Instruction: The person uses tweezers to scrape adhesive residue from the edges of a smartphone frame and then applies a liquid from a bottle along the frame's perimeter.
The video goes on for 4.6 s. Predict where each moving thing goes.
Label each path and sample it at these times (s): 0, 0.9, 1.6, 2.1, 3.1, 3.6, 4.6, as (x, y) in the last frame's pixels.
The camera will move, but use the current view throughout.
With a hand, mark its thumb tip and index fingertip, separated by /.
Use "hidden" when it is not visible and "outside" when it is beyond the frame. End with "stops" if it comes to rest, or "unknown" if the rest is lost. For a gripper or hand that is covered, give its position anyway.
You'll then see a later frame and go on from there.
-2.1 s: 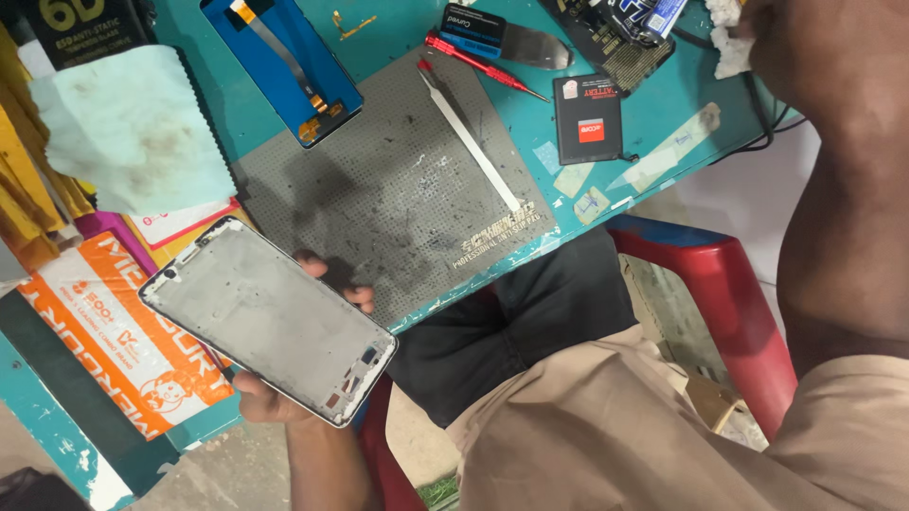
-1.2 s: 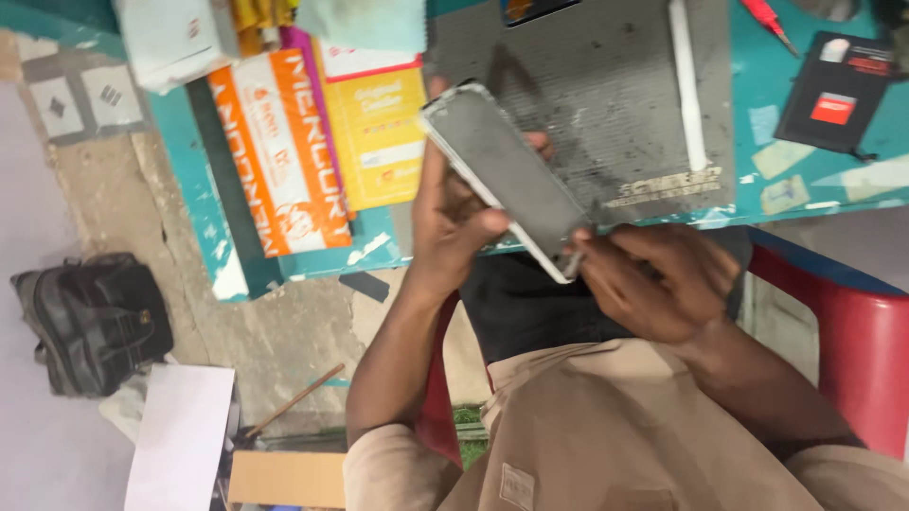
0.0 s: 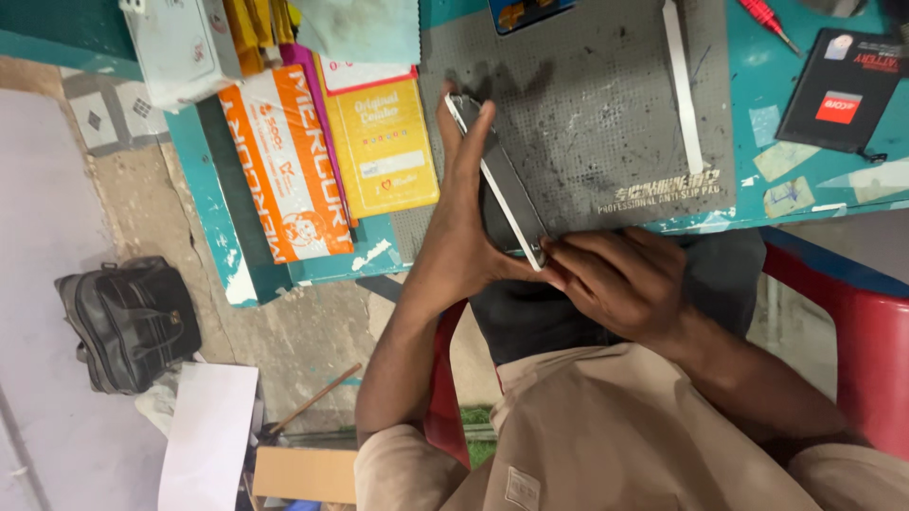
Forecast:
smartphone frame: (498, 180) (495, 181) (514, 160) stops
metal tweezers: (682, 85) (730, 150) (655, 245) (641, 270) (632, 278) (620, 267) (603, 258)
left hand: (566, 282)/(484, 113) (572, 272)/(467, 110) (567, 253)/(490, 105) (563, 248)/(480, 95) (563, 243)/(479, 94) (563, 243)/(483, 97) (566, 243)/(486, 99)
right hand: (544, 260)/(552, 242) (727, 124)/(702, 99) (632, 238)/(634, 203) (626, 262)/(625, 235) (628, 267)/(624, 241) (611, 253)/(609, 229) (594, 244)/(595, 219)

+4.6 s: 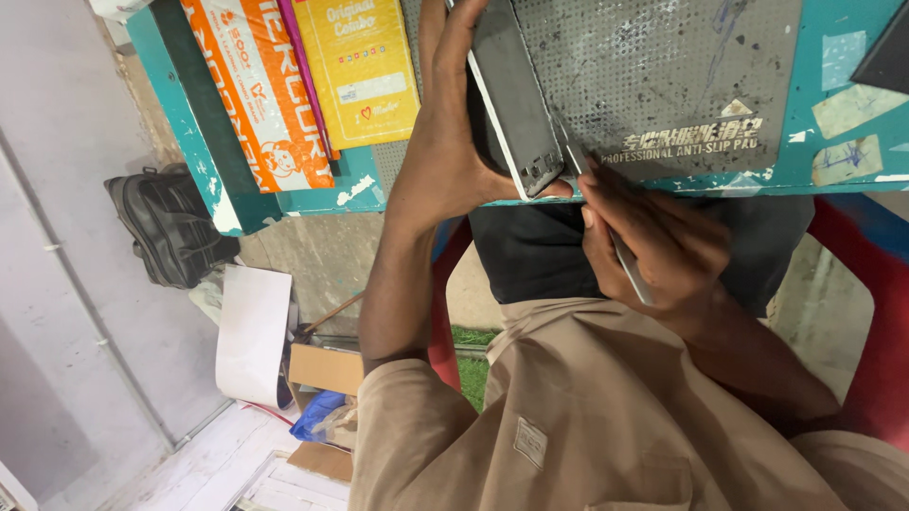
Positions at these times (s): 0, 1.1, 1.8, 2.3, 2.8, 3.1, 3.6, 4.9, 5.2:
smartphone frame: (510, 85) (505, 92) (496, 90) (494, 87) (492, 82) stops
metal tweezers: (604, 214) (592, 195) (589, 176) (564, 100) (594, 185) (569, 114) (610, 188) (609, 158) (636, 211)
left hand: (565, 193)/(470, 9) (560, 193)/(459, 13) (563, 200)/outside (563, 195)/outside (564, 191)/outside (564, 184)/outside (561, 202)/outside (563, 199)/outside (560, 199)/outside
right hand: (592, 198)/(591, 170) (575, 175)/(572, 138) (562, 152)/(556, 114) (550, 92)/(539, 62) (577, 165)/(566, 129) (548, 96)/(540, 57) (590, 174)/(585, 135) (583, 148)/(580, 105) (615, 202)/(613, 160)

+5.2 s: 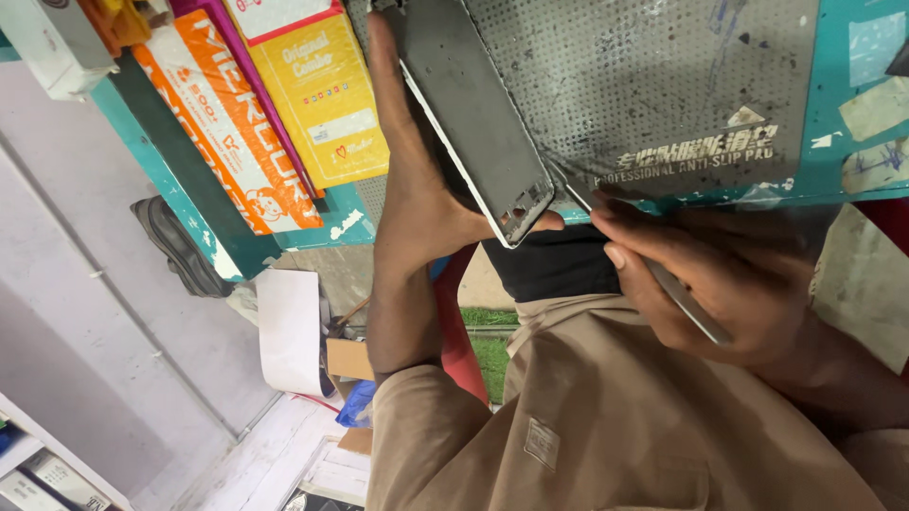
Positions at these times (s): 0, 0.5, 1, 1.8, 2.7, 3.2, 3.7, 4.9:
smartphone frame: (470, 114) (474, 118) (469, 120) (470, 127) (471, 136) (471, 133) (474, 135) (469, 127)
metal tweezers: (639, 255) (648, 277) (643, 263) (614, 241) (595, 181) (586, 195) (576, 190) (596, 172)
left hand: (560, 228)/(375, 33) (561, 225)/(382, 36) (558, 231)/(377, 40) (561, 228)/(376, 35) (559, 236)/(377, 52) (558, 233)/(383, 41) (561, 236)/(380, 53) (558, 238)/(374, 51)
right hand: (617, 239)/(609, 206) (637, 269)/(629, 238) (617, 253)/(614, 222) (587, 224)/(581, 191) (571, 174)/(573, 139) (559, 184)/(561, 156) (560, 174)/(554, 147) (572, 160)/(563, 134)

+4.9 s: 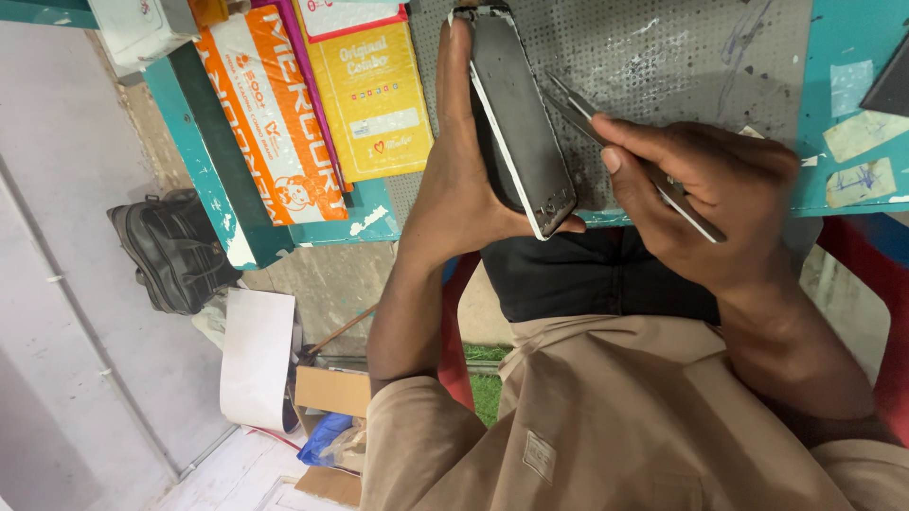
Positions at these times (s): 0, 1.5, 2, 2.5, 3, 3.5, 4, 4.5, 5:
metal tweezers: (635, 158) (625, 155) (620, 131) (626, 150) (622, 146) (630, 153) (629, 156) (622, 151) (628, 137)
right hand: (613, 148)/(609, 121) (600, 141)/(596, 117) (596, 117)/(587, 92) (606, 141)/(605, 116) (596, 130)/(592, 108) (604, 134)/(600, 112) (598, 138)/(598, 113) (596, 135)/(596, 113) (607, 121)/(599, 99)

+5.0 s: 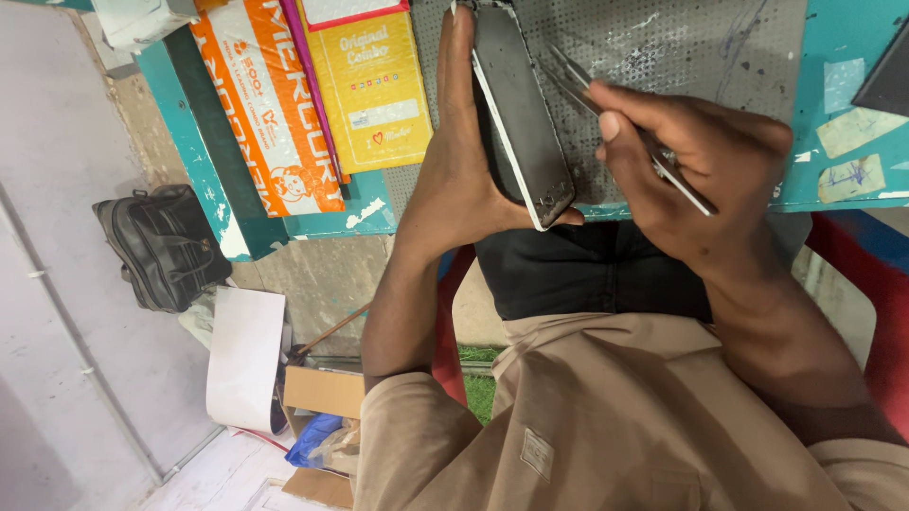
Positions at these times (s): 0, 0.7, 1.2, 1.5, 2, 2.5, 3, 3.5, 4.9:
right hand: (610, 114)/(603, 92) (601, 117)/(595, 95) (606, 126)/(602, 100) (593, 108)/(589, 88) (580, 104)/(580, 83) (589, 114)/(585, 87) (597, 121)/(597, 99) (608, 115)/(601, 97) (595, 124)/(591, 100)

